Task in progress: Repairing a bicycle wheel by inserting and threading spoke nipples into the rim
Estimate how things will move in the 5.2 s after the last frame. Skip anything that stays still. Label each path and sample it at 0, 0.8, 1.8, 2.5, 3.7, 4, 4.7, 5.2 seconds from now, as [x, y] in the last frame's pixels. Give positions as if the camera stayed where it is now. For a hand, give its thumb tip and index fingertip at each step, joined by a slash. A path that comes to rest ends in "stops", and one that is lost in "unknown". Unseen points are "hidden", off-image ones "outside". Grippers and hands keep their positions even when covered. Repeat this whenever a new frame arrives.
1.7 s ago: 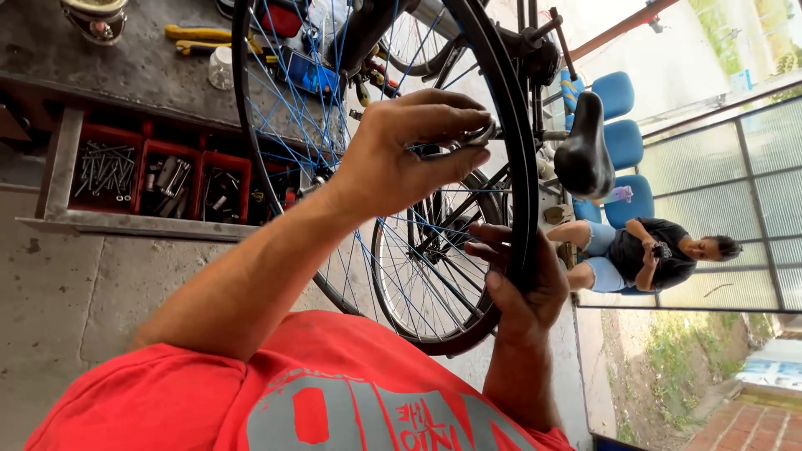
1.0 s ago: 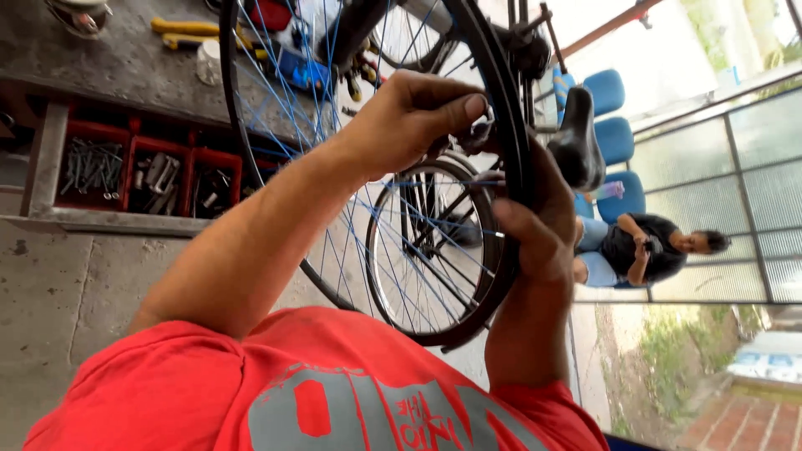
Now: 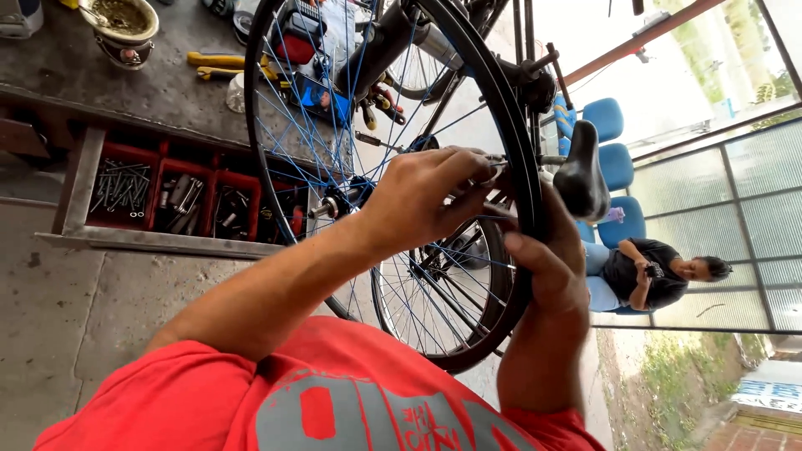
black bicycle wheel with blue spokes: [388, 175] [358, 160] [362, 173] [373, 180] [420, 196] [475, 218] [408, 213] [404, 214]
round silver spoke wrench: [489, 168] [466, 149] [472, 151] [432, 117] [440, 198] [468, 198] [452, 132] [446, 129]
left hand: [489, 187]/[486, 177] [470, 146]/[472, 131] [467, 146]/[472, 130] [453, 142]/[434, 103] [454, 179]/[448, 184] [471, 193]/[469, 191] [475, 146]/[447, 117] [462, 137]/[452, 123]
right hand: [495, 239]/[504, 158] [493, 234]/[515, 166] [486, 207]/[495, 134] [499, 274]/[522, 204] [465, 337]/[486, 286] [500, 324]/[553, 253] [497, 282]/[509, 198] [492, 283]/[505, 197]

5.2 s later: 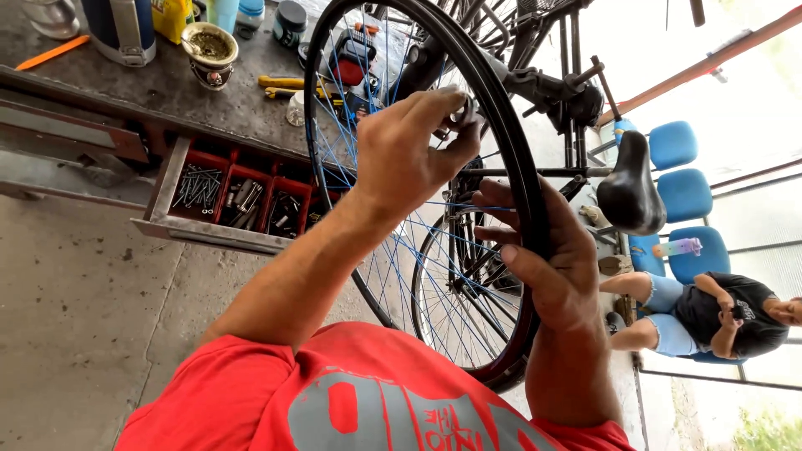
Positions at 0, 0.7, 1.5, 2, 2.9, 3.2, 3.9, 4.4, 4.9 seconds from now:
black bicycle wheel with blue spokes: [420, 188] [429, 195] [425, 193] [426, 191] [426, 188] [429, 187] [428, 207] [435, 208] [432, 173]
round silver spoke wrench: [461, 110] [470, 133] [457, 93] [450, 87] [439, 78] [450, 76] [473, 137] [500, 149] [481, 105]
left hand: [477, 119]/[465, 104] [464, 123]/[476, 130] [476, 117]/[458, 85] [468, 109]/[454, 84] [463, 90]/[444, 55] [468, 93]/[466, 64] [467, 142]/[473, 138] [496, 166]/[502, 143] [498, 128]/[480, 90]
right hand: [501, 254]/[519, 175] [517, 267]/[531, 194] [518, 327]/[546, 264] [523, 315]/[544, 251] [514, 309]/[533, 244] [520, 313]/[538, 253] [523, 349]/[535, 294] [528, 201]/[542, 131] [515, 246]/[552, 189]

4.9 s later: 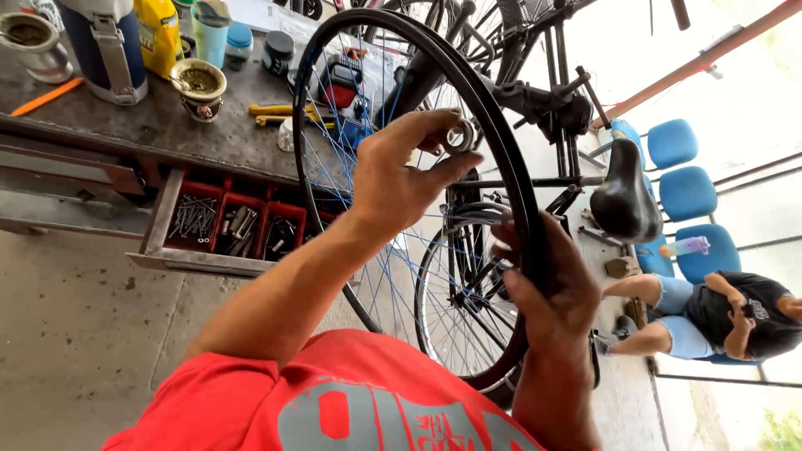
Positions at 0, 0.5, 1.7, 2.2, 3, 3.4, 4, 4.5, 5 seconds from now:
round silver spoke wrench: [460, 135] [471, 141] [446, 175] [435, 185] [478, 156] [481, 163] [437, 115] [421, 97] [421, 90]
left hand: [479, 156]/[457, 121] [488, 149]/[472, 137] [441, 195]/[437, 171] [447, 207]/[434, 188] [500, 171]/[490, 150] [480, 149]/[485, 149] [457, 135]/[437, 103] [442, 115]/[418, 85] [437, 92]/[422, 81]
right hand: [503, 273]/[537, 214] [505, 286]/[536, 226] [485, 214]/[497, 137] [503, 305]/[532, 242] [504, 311]/[538, 252] [505, 314]/[537, 255] [513, 307]/[542, 252] [510, 310]/[533, 257] [506, 315]/[533, 257]

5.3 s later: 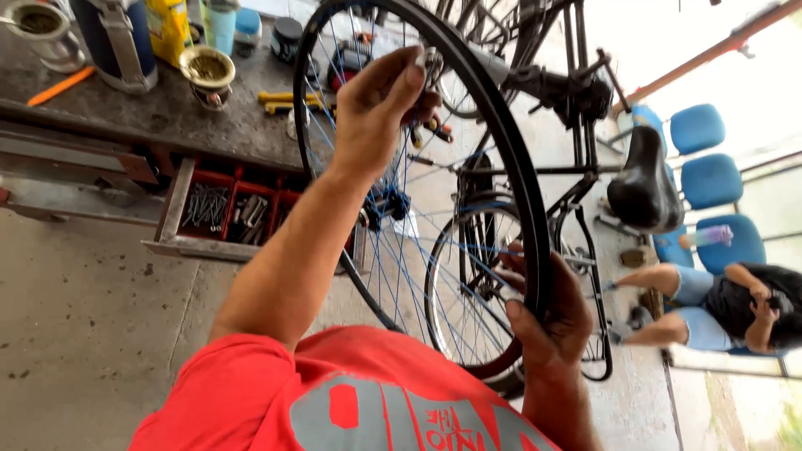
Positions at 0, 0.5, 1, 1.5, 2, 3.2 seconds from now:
black bicycle wheel with blue spokes: [416, 188] [422, 192] [412, 203] [414, 183] [441, 189] [456, 176]
round silver spoke wrench: [429, 68] [432, 84] [436, 107] [444, 111] [444, 116] [434, 120]
left hand: [418, 78]/[418, 50] [424, 80]/[440, 95] [440, 121]/[445, 103] [463, 135]/[443, 108] [451, 139]/[446, 101] [437, 92]/[436, 118]
right hand: [513, 305]/[546, 250] [508, 287]/[527, 221] [490, 173]/[478, 108] [500, 286]/[520, 234] [494, 302]/[509, 256] [502, 282]/[518, 237]

